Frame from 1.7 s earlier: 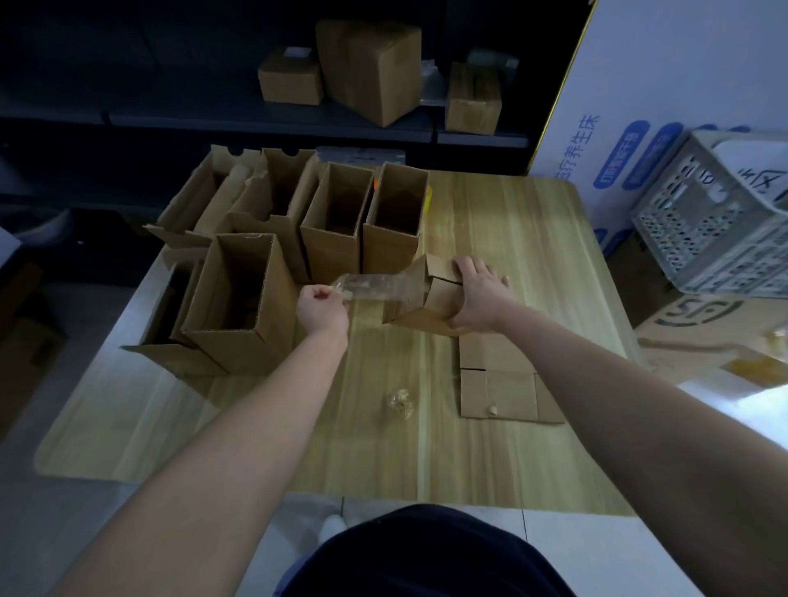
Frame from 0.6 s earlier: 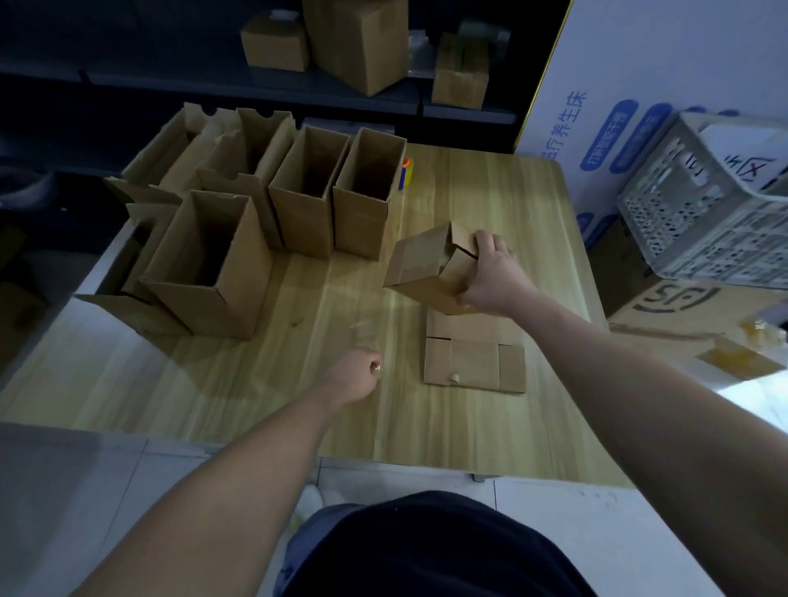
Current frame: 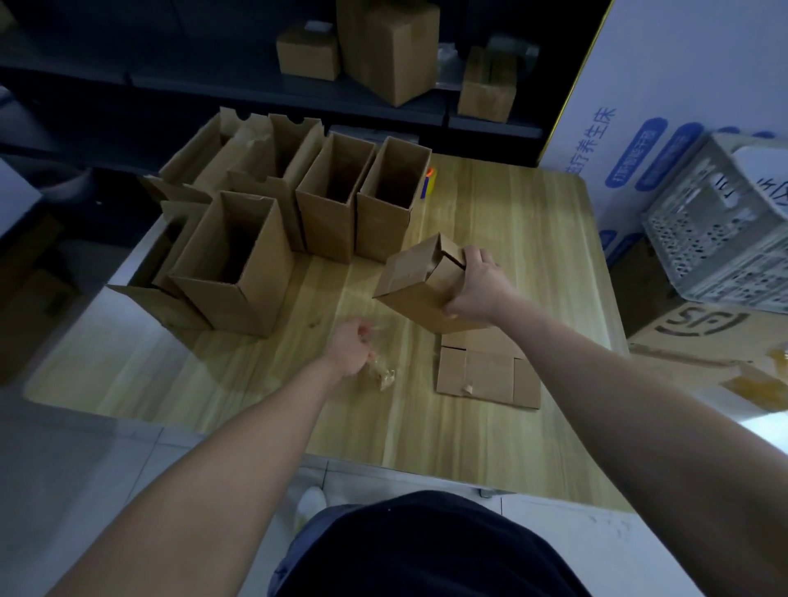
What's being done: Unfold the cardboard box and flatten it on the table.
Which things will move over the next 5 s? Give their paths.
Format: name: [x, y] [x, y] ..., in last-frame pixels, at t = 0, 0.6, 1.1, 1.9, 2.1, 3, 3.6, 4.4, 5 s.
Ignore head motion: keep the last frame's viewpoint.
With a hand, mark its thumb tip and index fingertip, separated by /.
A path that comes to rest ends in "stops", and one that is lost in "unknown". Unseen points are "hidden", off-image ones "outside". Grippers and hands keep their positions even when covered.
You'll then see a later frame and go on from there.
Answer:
small brown cardboard box: [426, 286] [401, 270] [375, 251] [366, 232] [364, 230] [450, 302] [504, 336] [497, 332] [425, 306]
left hand: [366, 347]/[370, 328] [398, 256]/[384, 264] [368, 269]/[362, 251] [359, 232]/[361, 238] [347, 226]/[370, 246] [416, 281]/[415, 291] [463, 345]/[443, 313] [451, 320]/[445, 291] [215, 207]/[228, 199]
right hand: [443, 315]/[461, 255] [397, 285]/[416, 238] [411, 252]/[415, 255] [404, 250]/[441, 233] [406, 252]/[429, 244] [494, 308]/[507, 314] [519, 349]/[526, 345] [521, 313]/[534, 304] [224, 279]/[233, 245]

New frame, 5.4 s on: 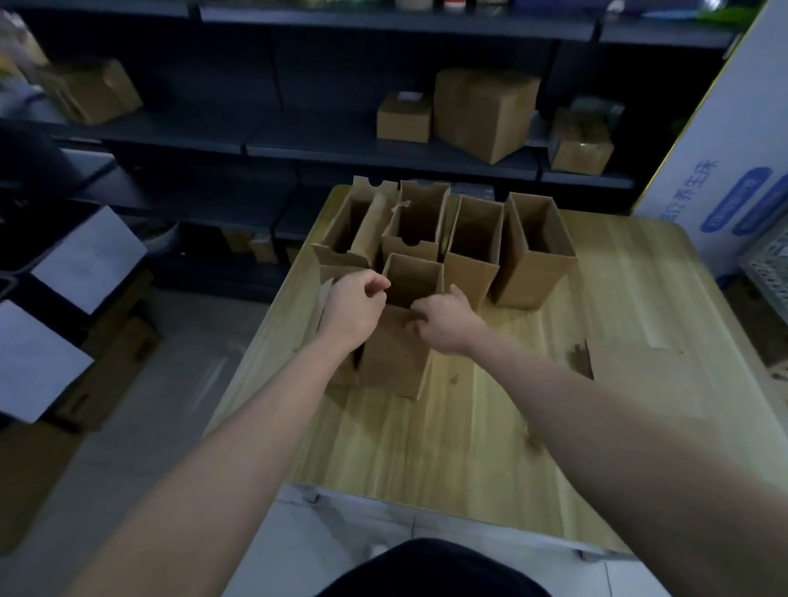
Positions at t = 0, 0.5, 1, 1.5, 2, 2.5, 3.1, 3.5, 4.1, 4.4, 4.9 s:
large brown cardboard box: [401, 326] [464, 317] [464, 330] [465, 328] [474, 343] [475, 327] [480, 349] [468, 347] [463, 348] [467, 347] [471, 346]
strip of clear tape: hidden hidden hidden hidden hidden [474, 355] [453, 349] [435, 347] [431, 361] [437, 354] [444, 352]
left hand: [384, 291]/[391, 279] [440, 301]/[436, 286] [432, 319]/[426, 302] [457, 333]/[432, 306] [473, 325]/[436, 273] [425, 293]/[429, 325] [443, 339]/[444, 327] [418, 348]/[418, 346] [411, 362]/[411, 366] [416, 354]/[418, 343] [425, 349]/[428, 357]
right hand: [408, 319]/[406, 320] [506, 279]/[503, 284] [511, 294]/[509, 303] [508, 291]/[514, 295] [516, 281]/[520, 291] [519, 284]/[509, 294] [491, 292]/[494, 301] [466, 284]/[471, 295] [449, 291]/[455, 300] [462, 288]/[466, 295] [465, 285]/[471, 291]

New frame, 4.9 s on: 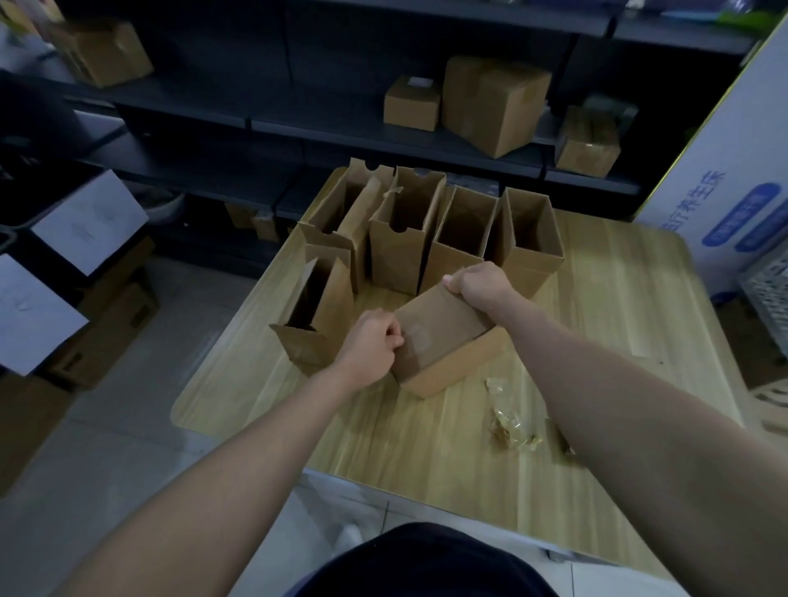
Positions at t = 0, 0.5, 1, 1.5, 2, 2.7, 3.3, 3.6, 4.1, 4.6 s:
large brown cardboard box: [448, 337] [465, 341] [441, 324] [437, 319] [443, 321] [447, 326] [450, 331] [446, 333] [446, 336] [454, 309]
strip of clear tape: [415, 338] [427, 334] [414, 296] [413, 289] [437, 288] [432, 294] [385, 287] [399, 303] [401, 302] [395, 267]
left hand: [397, 334]/[397, 342] [434, 329]/[437, 332] [403, 277]/[395, 277] [384, 268]/[387, 267] [444, 295]/[429, 296] [430, 290]/[419, 288] [367, 284]/[363, 279] [385, 312]/[395, 316] [375, 291]/[388, 298] [396, 266]/[401, 268]
right hand: [443, 275]/[450, 281] [472, 279]/[479, 286] [433, 285]/[465, 240] [436, 322]/[431, 249] [454, 332]/[461, 265] [452, 341]/[469, 272] [468, 349]/[470, 286] [442, 352]/[448, 277] [442, 354]/[443, 283] [451, 328]/[456, 256]

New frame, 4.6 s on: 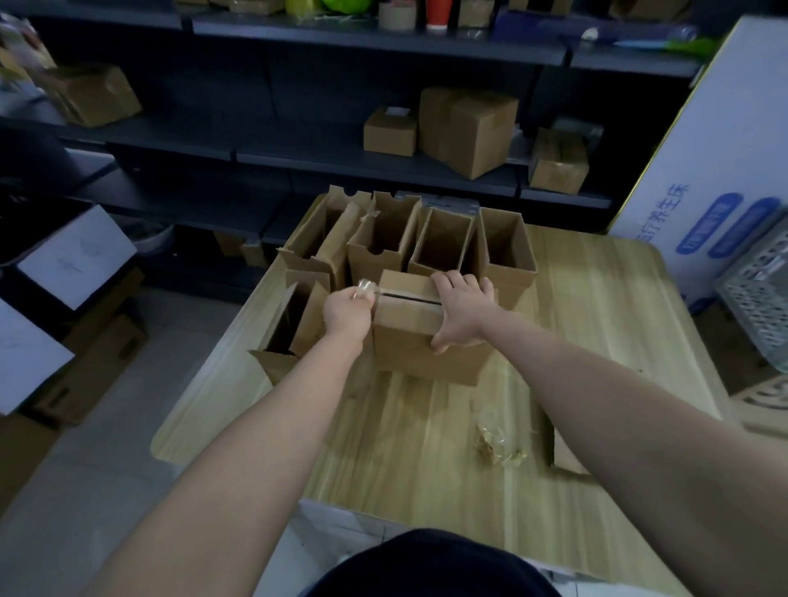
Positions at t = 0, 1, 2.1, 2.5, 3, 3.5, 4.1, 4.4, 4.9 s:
large brown cardboard box: [430, 327] [576, 337] [536, 340] [467, 344] [431, 354] [424, 338] [416, 312] [420, 312] [442, 338]
strip of clear tape: [367, 289] [487, 401] [489, 420] [491, 439] stops
left hand: [371, 288]/[375, 289] [502, 410]/[489, 393] [490, 443]/[481, 440] [432, 294]/[420, 310] [393, 324]/[375, 321] [393, 322]/[373, 312] [347, 300]/[363, 311] [343, 298]/[353, 295] [358, 305]/[370, 294]
right hand: [428, 346]/[430, 275] [583, 372]/[608, 291] [550, 375]/[566, 292] [471, 372]/[471, 290] [449, 337]/[463, 301] [442, 292]/[454, 301] [444, 306]/[488, 282] [448, 316]/[458, 313] [473, 311]/[478, 316]

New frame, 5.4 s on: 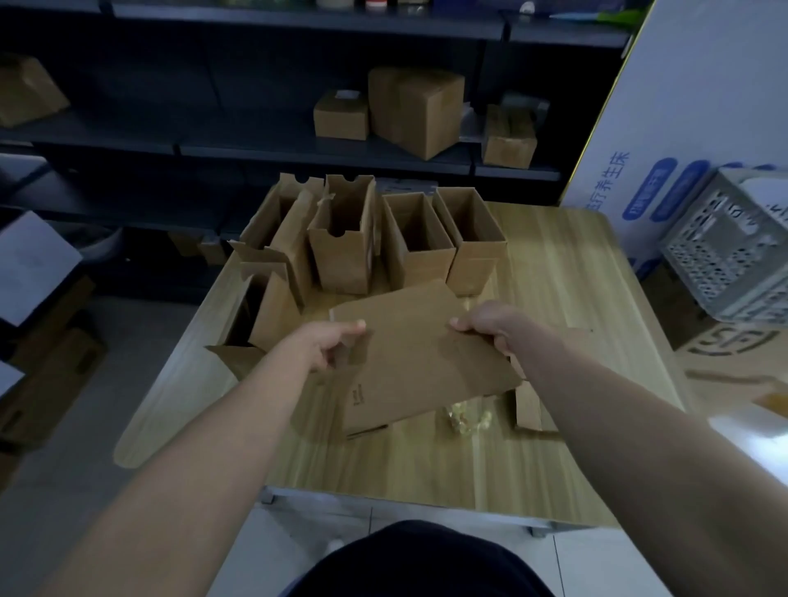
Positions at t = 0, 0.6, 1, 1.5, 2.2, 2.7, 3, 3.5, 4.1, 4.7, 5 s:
large brown cardboard box: [419, 354] [371, 394] [363, 396] [364, 406] stops
narrow cardboard box with open flaps: [256, 320] [256, 320] [256, 320] [256, 320] [258, 322] [288, 317] [344, 336] [365, 351] [364, 357] [373, 357] [383, 344]
left hand: [366, 325]/[360, 340] [349, 389]/[327, 356] [343, 400]/[341, 352] [332, 328]/[342, 328] [228, 324]/[230, 335] [257, 271]/[259, 254] [308, 307]/[311, 302] [324, 334]/[327, 343] [315, 345]/[317, 355] [360, 354]/[336, 319] [353, 298]/[345, 306]
right hand: [448, 325]/[458, 330] [396, 386]/[412, 389] [389, 405]/[418, 362] [372, 328]/[373, 321] [254, 346]/[252, 336] [303, 252]/[306, 263] [367, 285]/[367, 289] [383, 310]/[406, 308] [379, 314]/[403, 309] [391, 301]/[392, 301] [401, 253]/[414, 276]

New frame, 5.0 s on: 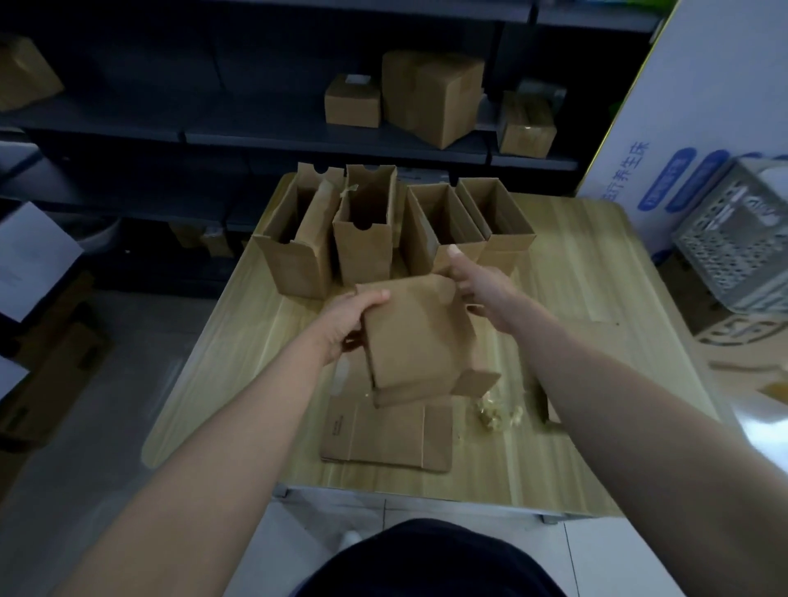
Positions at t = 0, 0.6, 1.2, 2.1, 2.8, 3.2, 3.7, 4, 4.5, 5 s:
narrow cardboard box with open flaps: [419, 341] [482, 311] [465, 336] [472, 334] [477, 306] [457, 307] [438, 318] [441, 310] [434, 289] [512, 280]
strip of clear tape: hidden hidden [437, 328] [442, 326] [442, 284] [426, 282] [403, 296] [415, 296] [391, 279] [365, 287]
left hand: [392, 295]/[382, 302] [423, 273]/[416, 278] [425, 328]/[423, 324] [434, 321]/[439, 321] [421, 265]/[427, 264] [432, 286]/[406, 282] [403, 302]/[400, 300] [417, 295]/[405, 303] [374, 275]/[380, 272] [352, 294]/[349, 290]
right hand: [445, 249]/[450, 271] [506, 282]/[513, 279] [474, 307]/[482, 304] [480, 304]/[490, 305] [518, 286]/[531, 293] [489, 287]/[503, 294] [413, 328]/[412, 252] [440, 324]/[426, 249] [461, 314]/[473, 247] [528, 311]/[562, 264]

